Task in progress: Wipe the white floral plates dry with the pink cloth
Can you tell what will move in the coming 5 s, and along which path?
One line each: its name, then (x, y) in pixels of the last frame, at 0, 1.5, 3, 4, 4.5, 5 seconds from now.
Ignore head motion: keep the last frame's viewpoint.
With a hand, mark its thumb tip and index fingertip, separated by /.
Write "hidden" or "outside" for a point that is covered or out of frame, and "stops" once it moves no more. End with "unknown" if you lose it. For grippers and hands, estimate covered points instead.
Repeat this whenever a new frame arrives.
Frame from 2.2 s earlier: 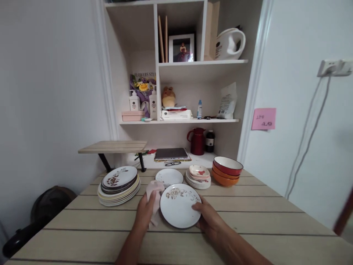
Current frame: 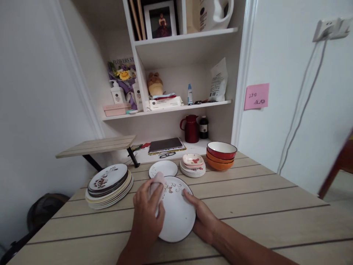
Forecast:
pink cloth: (158, 184) (168, 224) (177, 207) (179, 214) (171, 210) (172, 207)
white floral plate with dark rim: (172, 209) (173, 212) (181, 196) (178, 198) (179, 196) (182, 194)
left hand: (158, 203)/(163, 186) (171, 203)/(176, 191) (178, 214)/(181, 200) (186, 222)/(195, 207) (173, 208)/(179, 193) (175, 207)/(182, 197)
right hand: (183, 191)/(171, 195) (185, 188)/(172, 193) (192, 183)/(179, 186) (190, 182)/(178, 188) (191, 181)/(178, 184) (194, 179)/(180, 181)

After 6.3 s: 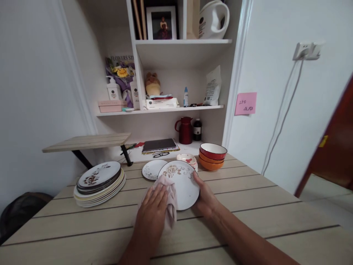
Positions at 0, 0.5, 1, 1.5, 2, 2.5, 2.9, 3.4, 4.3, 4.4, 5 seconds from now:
pink cloth: (165, 199) (165, 202) (159, 202) (156, 198) (165, 200) (159, 201) (166, 205) (161, 200) (152, 200) (156, 195) (170, 200)
white floral plate with dark rim: (178, 185) (166, 208) (180, 181) (165, 208) (177, 187) (167, 209) (174, 191) (175, 190) (169, 197) (166, 204) (178, 184)
left hand: (165, 204)/(170, 193) (175, 213)/(173, 188) (172, 212)/(175, 191) (179, 220)/(175, 190) (186, 229)/(187, 200) (182, 222)/(179, 192) (189, 233)/(190, 201) (175, 214)/(183, 196) (172, 212)/(163, 187) (173, 214)/(166, 187) (190, 235)/(187, 198)
right hand: (191, 172)/(178, 175) (178, 184)/(164, 191) (194, 170)/(181, 172) (179, 183)/(166, 190) (191, 171)/(176, 176) (179, 183)/(165, 190) (189, 174)/(172, 180) (190, 173)/(173, 178) (182, 180)/(170, 185) (179, 183)/(166, 188) (191, 170)/(177, 173)

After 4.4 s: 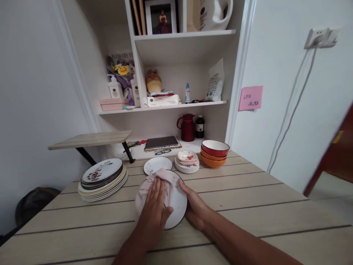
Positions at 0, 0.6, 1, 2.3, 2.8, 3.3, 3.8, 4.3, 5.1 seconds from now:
pink cloth: (155, 191) (169, 196) (158, 189) (159, 191) (172, 196) (156, 187) (166, 196) (161, 192) (167, 197)
white floral plate with dark rim: (165, 200) (177, 181) (171, 192) (167, 206) (177, 183) (173, 192) (169, 201) (178, 183) (170, 198)
left hand: (172, 210)/(165, 183) (189, 231)/(186, 195) (177, 211)/(169, 183) (179, 215)/(173, 184) (189, 233)/(190, 201) (176, 208)/(167, 180) (190, 231)/(186, 196) (181, 214)/(180, 193) (193, 240)/(189, 200)
right hand: (178, 180)/(166, 185) (191, 167)/(177, 170) (185, 174)/(171, 179) (179, 179)/(165, 185) (189, 169)/(176, 172) (185, 173)/(172, 178) (181, 176)/(168, 185) (191, 167)/(179, 169) (181, 178)/(167, 187)

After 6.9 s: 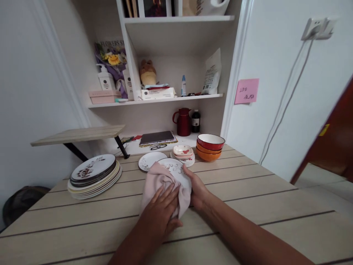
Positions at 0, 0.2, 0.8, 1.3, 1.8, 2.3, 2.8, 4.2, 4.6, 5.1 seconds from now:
pink cloth: (164, 189) (161, 187) (160, 191) (161, 186) (154, 181) (162, 189) (154, 186) (160, 190) (159, 191) (159, 194)
white floral plate with dark rim: (170, 184) (171, 184) (163, 196) (175, 177) (161, 207) (167, 190) (166, 199) (163, 199) (166, 196) (164, 200)
left hand: (184, 228)/(184, 196) (179, 216)/(177, 187) (186, 228)/(182, 191) (179, 213)/(178, 187) (168, 199)/(162, 174) (185, 230)/(185, 195) (171, 202)/(166, 177) (181, 218)/(179, 187) (181, 214)/(175, 183) (177, 215)/(179, 189)
right hand: (181, 166)/(169, 173) (182, 165)/(168, 171) (173, 172)/(161, 181) (186, 161)/(174, 163) (170, 176)/(159, 184) (178, 170)/(164, 178) (175, 172)/(163, 180) (174, 173)/(161, 181) (177, 172)/(165, 176) (173, 175)/(162, 182)

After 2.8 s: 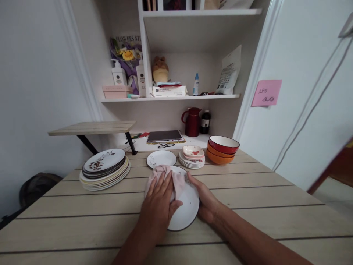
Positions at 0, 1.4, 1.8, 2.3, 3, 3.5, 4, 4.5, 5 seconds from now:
pink cloth: (164, 184) (170, 189) (169, 190) (170, 193) (173, 189) (172, 187) (170, 185) (173, 185) (170, 184)
left hand: (182, 203)/(177, 177) (192, 220)/(190, 188) (191, 216)/(186, 183) (188, 217)/(191, 190) (181, 208)/(189, 199) (179, 200)/(183, 187) (176, 198)/(179, 181) (174, 198)/(176, 194) (169, 194)/(170, 191)

